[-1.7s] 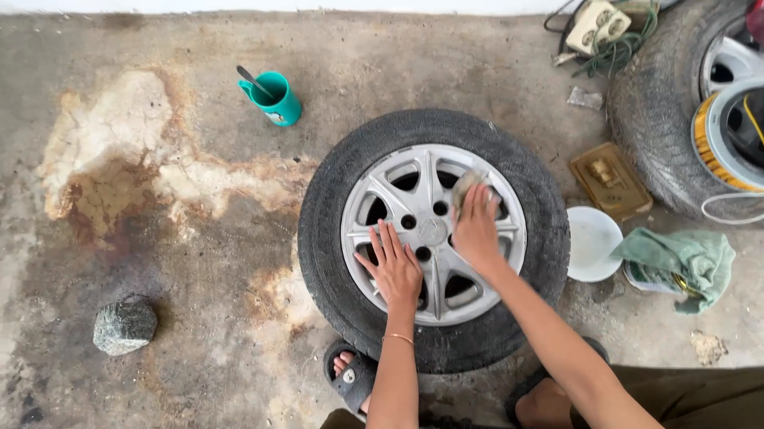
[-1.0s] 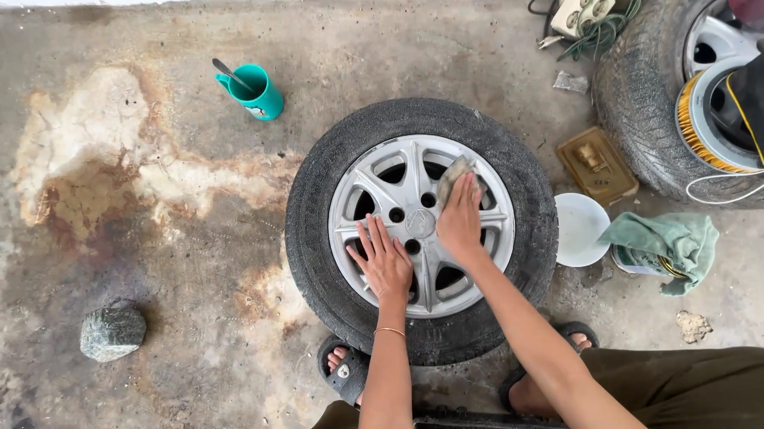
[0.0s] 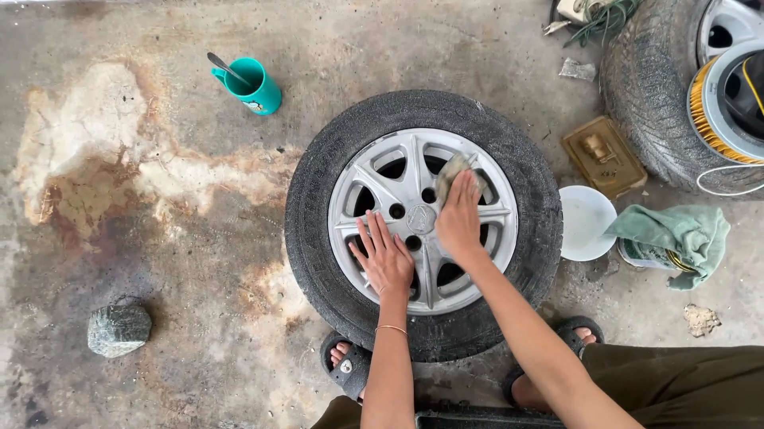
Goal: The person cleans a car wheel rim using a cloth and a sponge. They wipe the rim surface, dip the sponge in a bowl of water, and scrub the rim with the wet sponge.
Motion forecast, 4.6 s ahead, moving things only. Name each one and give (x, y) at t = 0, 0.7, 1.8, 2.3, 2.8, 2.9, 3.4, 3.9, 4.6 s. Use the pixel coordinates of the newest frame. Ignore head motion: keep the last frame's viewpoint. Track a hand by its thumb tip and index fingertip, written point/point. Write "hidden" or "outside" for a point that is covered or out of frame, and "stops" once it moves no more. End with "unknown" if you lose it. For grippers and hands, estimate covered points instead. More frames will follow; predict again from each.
folded red and beige scrubbing pad: (455, 178) (441, 194) (465, 166) (451, 182) (453, 201) (464, 167) (444, 211) (456, 181) (450, 202)
right hand: (453, 217)/(457, 178) (435, 227)/(441, 187) (465, 195)/(447, 179) (457, 201)/(442, 184) (448, 208)/(441, 192) (455, 193)/(449, 180) (447, 224)/(435, 194) (442, 211)/(446, 177) (451, 224)/(444, 192)

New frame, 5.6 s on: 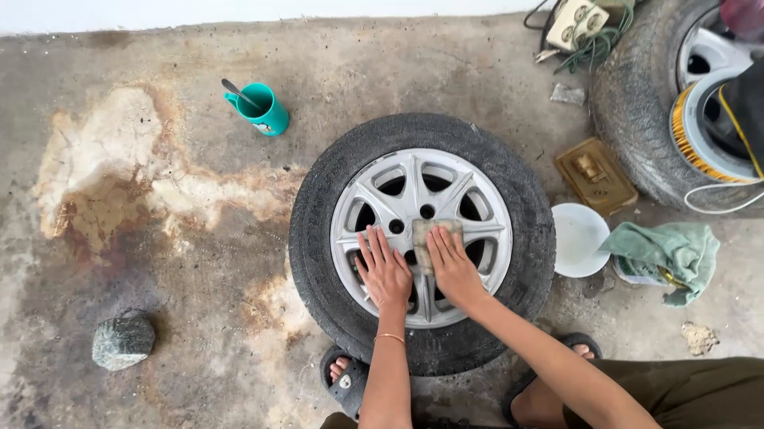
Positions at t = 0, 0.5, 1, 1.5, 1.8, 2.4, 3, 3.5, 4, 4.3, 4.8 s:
folded red and beige scrubbing pad: (436, 240) (442, 228) (464, 232) (469, 255) (500, 204) (443, 229) (442, 231) (447, 221) (445, 220) (438, 235) (446, 219)
left hand: (395, 248)/(378, 227) (395, 248)/(379, 226) (453, 237)/(439, 218) (468, 250)/(452, 240) (424, 229)/(406, 225) (412, 229)/(387, 209) (406, 231)/(386, 212) (404, 231)/(386, 211) stops
right hand: (442, 252)/(427, 229) (445, 241)/(433, 217) (459, 223)/(459, 219) (476, 256)/(465, 245) (496, 205)/(495, 205) (439, 241)/(434, 217) (445, 243)/(434, 220) (443, 239)/(436, 215) (446, 239)/(432, 218) (447, 243)/(431, 225) (447, 240)/(434, 216)

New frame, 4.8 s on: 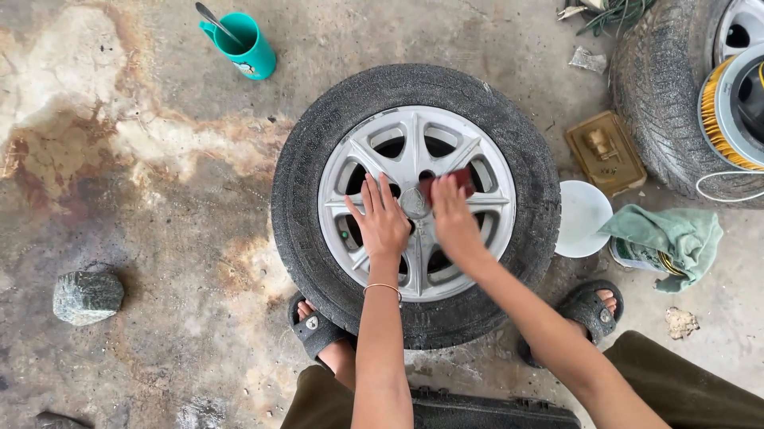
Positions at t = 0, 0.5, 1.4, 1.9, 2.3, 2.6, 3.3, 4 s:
folded red and beige scrubbing pad: (446, 187) (461, 178) (456, 184) (458, 173) (462, 172) (469, 167) (471, 200) (480, 209)
left hand: (394, 198)/(382, 175) (393, 198)/(382, 174) (393, 198)/(382, 174) (392, 200)/(381, 175) (397, 197)/(376, 176) (407, 192)/(370, 185) (410, 223)/(375, 220) (416, 238)/(377, 224)
right hand: (446, 211)/(434, 184) (454, 203)/(445, 179) (453, 205)/(442, 183) (450, 200)/(441, 177) (458, 190)/(457, 164) (459, 187)/(463, 164) (462, 219)/(465, 194) (462, 222)/(472, 190)

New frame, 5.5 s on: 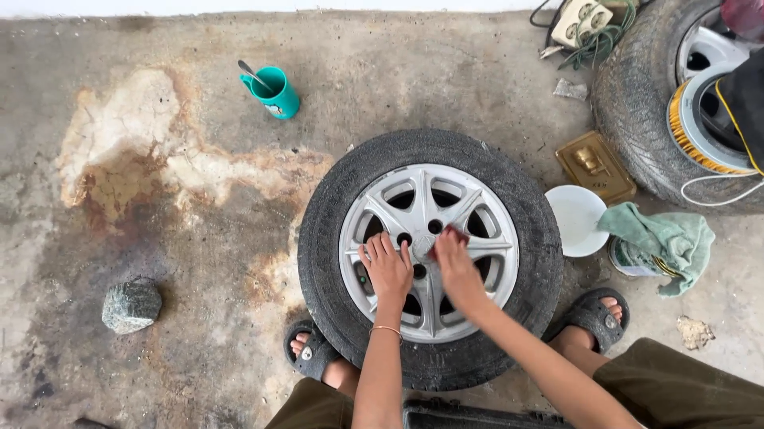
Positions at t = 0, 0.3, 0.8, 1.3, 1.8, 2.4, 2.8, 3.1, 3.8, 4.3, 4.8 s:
folded red and beige scrubbing pad: (448, 243) (458, 231) (532, 206) (571, 238) (603, 215) (538, 201) (434, 208) (396, 223) (396, 229) (383, 221) (476, 214)
white bowl: (575, 220) (575, 220) (575, 220) (560, 224) (584, 200) (512, 182) (407, 195) (370, 215) (369, 221) stops
left hand: (405, 239)/(385, 233) (403, 240)/(384, 234) (473, 224)/(460, 209) (543, 204)/(541, 186) (553, 179)/(552, 169) (473, 166)/(472, 158) (364, 187)/(365, 180) (327, 211)/(329, 208) (330, 222)/(328, 208) (331, 228)/(333, 210) (425, 261)/(438, 256)
right hand: (454, 257)/(442, 233) (459, 252)/(448, 224) (544, 204)/(539, 203) (587, 235)/(581, 245) (619, 213)/(610, 221) (552, 196)/(547, 202) (443, 202)/(444, 207) (403, 216)/(407, 220) (400, 226)/(403, 226) (383, 220)/(386, 222) (474, 236)/(466, 211)

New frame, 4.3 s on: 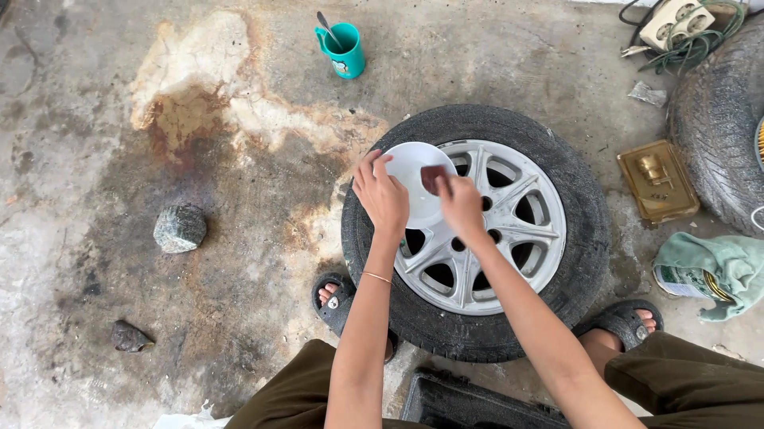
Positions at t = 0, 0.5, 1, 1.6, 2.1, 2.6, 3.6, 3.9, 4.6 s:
folded red and beige scrubbing pad: (434, 180) (527, 190) (496, 211) (505, 209) (496, 218) (519, 204) (487, 228) stops
left hand: (384, 177)/(390, 159) (467, 227)/(481, 224) (463, 233)/(472, 226) (445, 236)/(426, 231) stops
right hand: (435, 177)/(437, 181) (521, 212)/(518, 186) (500, 233)/(489, 206) (505, 230)/(496, 202) (498, 234)/(488, 208) (516, 226)/(514, 196) (489, 246)/(477, 216) (488, 243)/(481, 211) (490, 245)/(483, 213)

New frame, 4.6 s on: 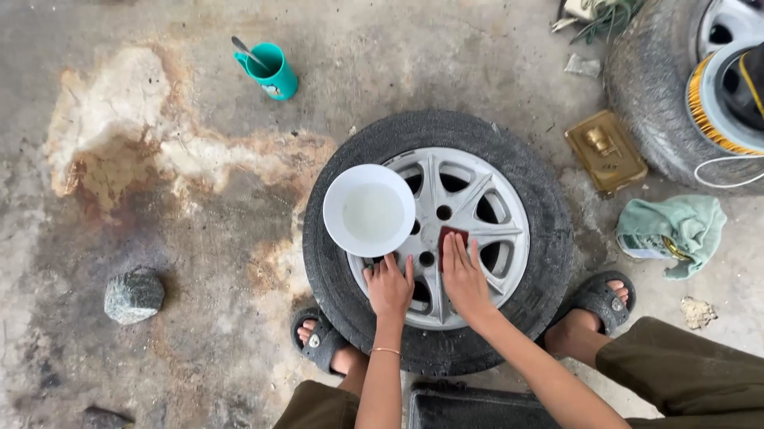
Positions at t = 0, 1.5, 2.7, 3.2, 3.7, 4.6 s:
folded red and beige scrubbing pad: (454, 242) (459, 227) (470, 217) (475, 204) (469, 209) (462, 209)
right hand: (459, 261)/(445, 232) (458, 243)/(448, 223) (467, 238)/(460, 211) (466, 227)/(468, 196) (464, 233)/(469, 200) (457, 237)/(453, 202)

